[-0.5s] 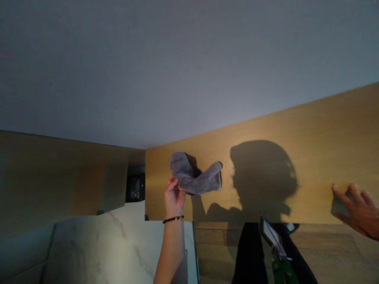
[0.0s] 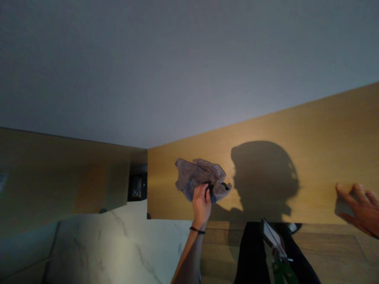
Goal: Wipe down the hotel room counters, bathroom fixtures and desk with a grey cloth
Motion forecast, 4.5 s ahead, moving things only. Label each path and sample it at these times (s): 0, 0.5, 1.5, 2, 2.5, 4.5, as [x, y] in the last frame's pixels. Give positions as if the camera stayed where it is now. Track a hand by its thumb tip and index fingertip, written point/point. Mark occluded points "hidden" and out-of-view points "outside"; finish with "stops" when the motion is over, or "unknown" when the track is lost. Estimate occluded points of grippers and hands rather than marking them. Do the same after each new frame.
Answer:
grey cloth: [200, 178] [205, 183] [203, 181] [205, 186] [205, 182] hidden
left hand: [206, 191]/[208, 185] [225, 196]/[232, 185] [224, 192]/[227, 178] [224, 194]/[227, 180] [224, 186]/[226, 173] unknown
right hand: [339, 206]/[337, 186] [339, 208]/[337, 185] [340, 207]/[337, 188] [338, 204]/[337, 187] [337, 207]/[334, 185] [340, 203]/[325, 180]

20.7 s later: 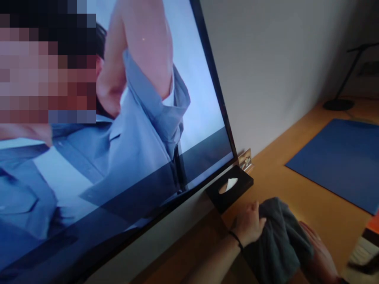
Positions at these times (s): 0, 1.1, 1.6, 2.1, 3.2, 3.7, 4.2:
grey cloth: [277, 239] [243, 213] [228, 185] hidden [261, 214] [326, 232] [313, 191]
left hand: [269, 219]/[263, 206] [241, 201]/[239, 192] [226, 183]/[227, 180] unknown

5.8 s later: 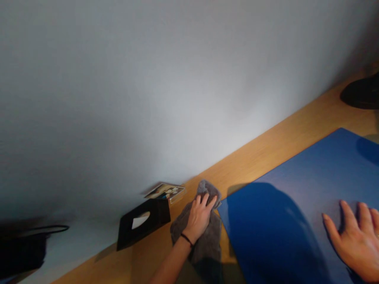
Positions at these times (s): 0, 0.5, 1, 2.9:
grey cloth: [201, 227] [210, 223] [215, 219] [215, 230]
left hand: [207, 207]/[217, 196] [215, 198]/[219, 188] [216, 191]/[219, 183] [219, 190]/[221, 187]

